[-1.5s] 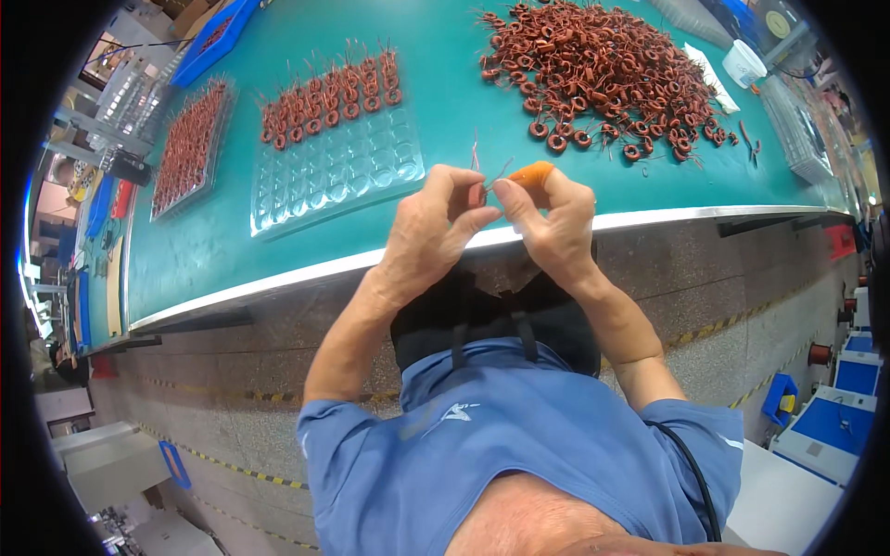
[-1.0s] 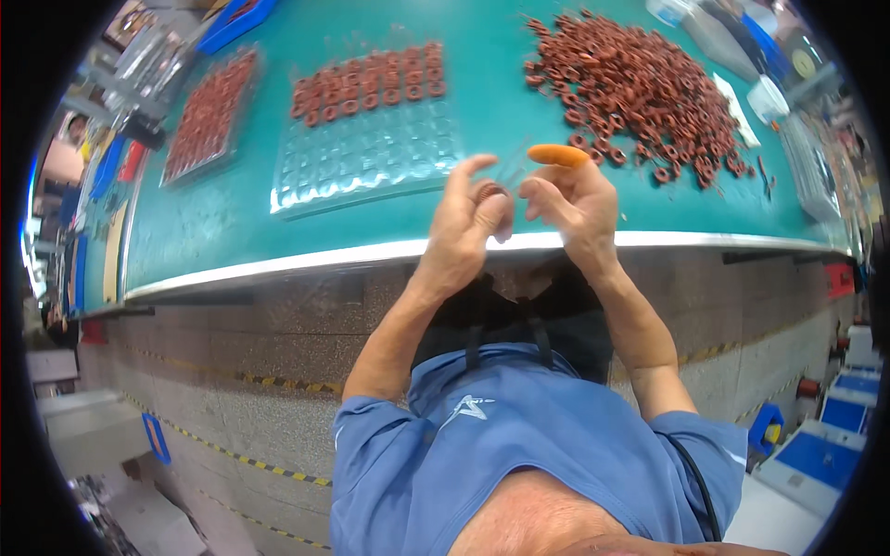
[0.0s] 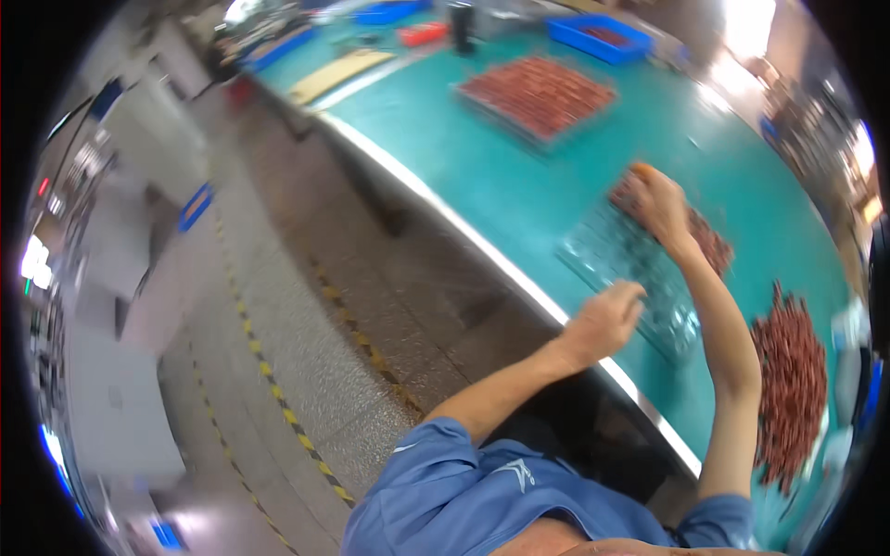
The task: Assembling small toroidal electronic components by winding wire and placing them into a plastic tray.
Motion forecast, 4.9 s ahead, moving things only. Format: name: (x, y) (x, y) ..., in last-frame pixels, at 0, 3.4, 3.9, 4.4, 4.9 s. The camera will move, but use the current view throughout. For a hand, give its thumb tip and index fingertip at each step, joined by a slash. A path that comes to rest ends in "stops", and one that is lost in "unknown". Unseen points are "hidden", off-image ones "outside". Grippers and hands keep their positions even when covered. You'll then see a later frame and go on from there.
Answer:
copper-wound toroidal coil: hidden (711, 398) (707, 395) (693, 383) (695, 378)
left hand: (634, 302)/(635, 291) (714, 411)/(717, 401) (703, 401)/(718, 392) (702, 396)/(708, 386) (699, 393)/(705, 378)
right hand: (631, 179)/(630, 173) (731, 393)/(731, 386) (728, 411)/(730, 412) (717, 393)/(713, 393) (720, 399)/(717, 383)

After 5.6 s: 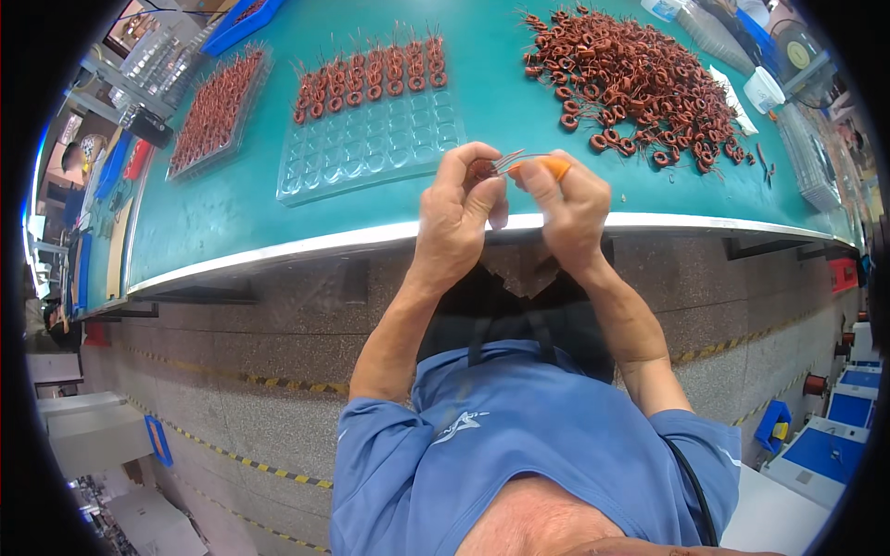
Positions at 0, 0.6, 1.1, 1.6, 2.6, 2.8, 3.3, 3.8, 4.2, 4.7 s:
copper-wound toroidal coil: (481, 171) (487, 181) (500, 182) (495, 189) (522, 199) (516, 200) (499, 189) (486, 194) (465, 199) (454, 201)
left hand: (501, 176)/(496, 154) (500, 186)/(502, 165) (512, 193)/(514, 171) (506, 194)/(514, 181) (527, 223)/(523, 194) (527, 220)/(519, 193) (501, 189)/(513, 180) (494, 198)/(499, 184) (479, 199)/(490, 186) (467, 194)/(479, 188)
right hand: (526, 162)/(518, 164) (542, 167)/(522, 169) (555, 166)/(531, 174) (533, 195)/(540, 169) (544, 179)/(535, 202) (539, 186)/(538, 204) (536, 176)/(532, 173) (508, 185)/(514, 163) (513, 167)/(508, 155) (513, 169)/(512, 158)

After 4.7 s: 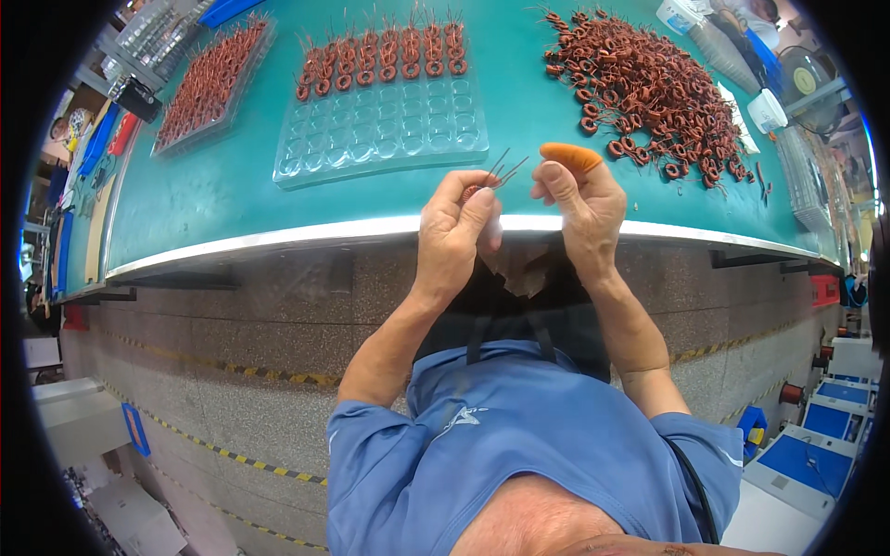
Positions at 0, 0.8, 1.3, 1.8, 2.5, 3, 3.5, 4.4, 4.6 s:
copper-wound toroidal coil: (474, 195) (465, 69) (463, 81) stops
copper-wound toroidal coil: (588, 126) hidden hidden hidden hidden (542, 178) (540, 193) (536, 176) (508, 190)
left hand: (489, 189)/(499, 183) (433, 178)/(425, 156) (440, 176)/(436, 159) (438, 168)/(435, 156) (560, 159)/(565, 161) (541, 164)/(553, 169) (563, 208)/(549, 174) (558, 188)/(556, 171) (531, 188)/(531, 177)
right hand: (541, 167)/(537, 155) (477, 52)/(476, 51) (594, 117)/(579, 88) (605, 121)/(600, 105) (570, 182)/(572, 147) (560, 162)/(562, 145) (555, 164)/(545, 168) (579, 158)/(568, 162) (556, 168)/(538, 172)

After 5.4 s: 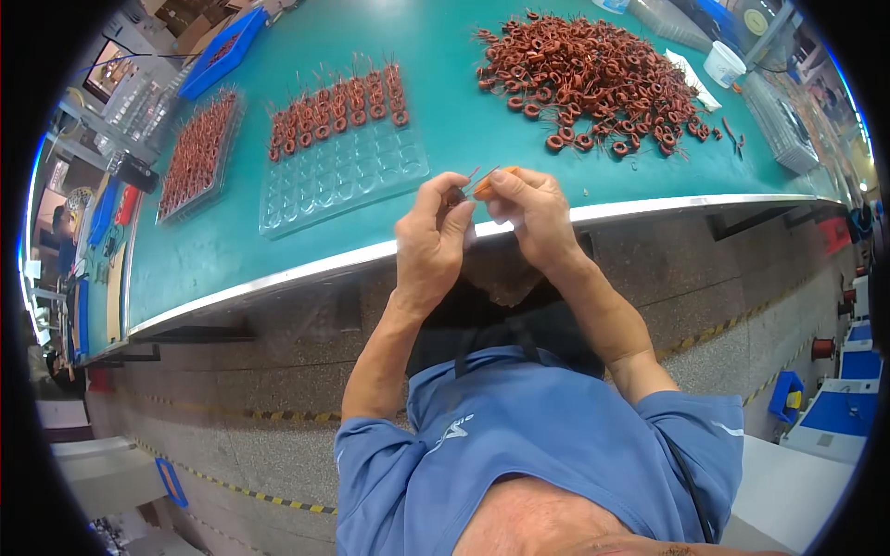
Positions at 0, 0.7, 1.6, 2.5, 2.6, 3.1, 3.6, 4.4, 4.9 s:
copper-wound toroidal coil: (453, 199) (462, 217) (464, 222) (475, 224) (472, 220) (468, 219) (445, 222) (411, 227) (396, 209)
left hand: (469, 204)/(464, 182) (473, 217)/(480, 211) (476, 224)/(477, 215) (485, 235)/(477, 216) (478, 227)/(479, 209) (474, 217)/(473, 199) (456, 207)/(460, 197) (420, 221)/(423, 205) (398, 219)/(388, 199)
right hand: (497, 170)/(479, 185) (485, 201)/(488, 200) (507, 183)/(498, 175) (502, 207)/(502, 217) (501, 201)/(498, 210) (488, 201)/(484, 199) (524, 228)/(500, 204) (448, 293)/(412, 264) (406, 186)/(405, 180)

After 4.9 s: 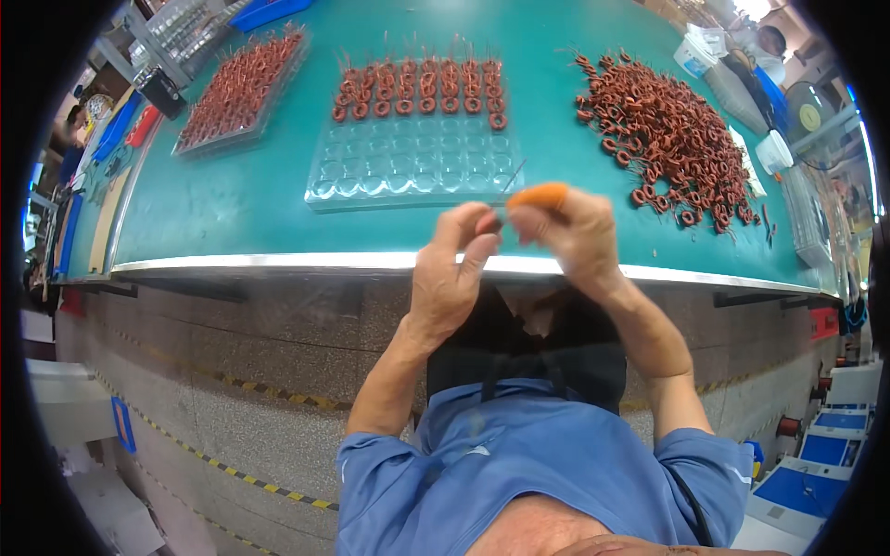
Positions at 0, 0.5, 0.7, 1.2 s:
copper-wound toroidal coil: (488, 224) (475, 124) stops
left hand: (489, 236)/(479, 209) (445, 208)/(434, 190) (436, 214)/(431, 196) outside
right hand: (516, 205)/(512, 197) (476, 102)/(482, 92) (566, 116)/(573, 99) (641, 212)/(650, 197)

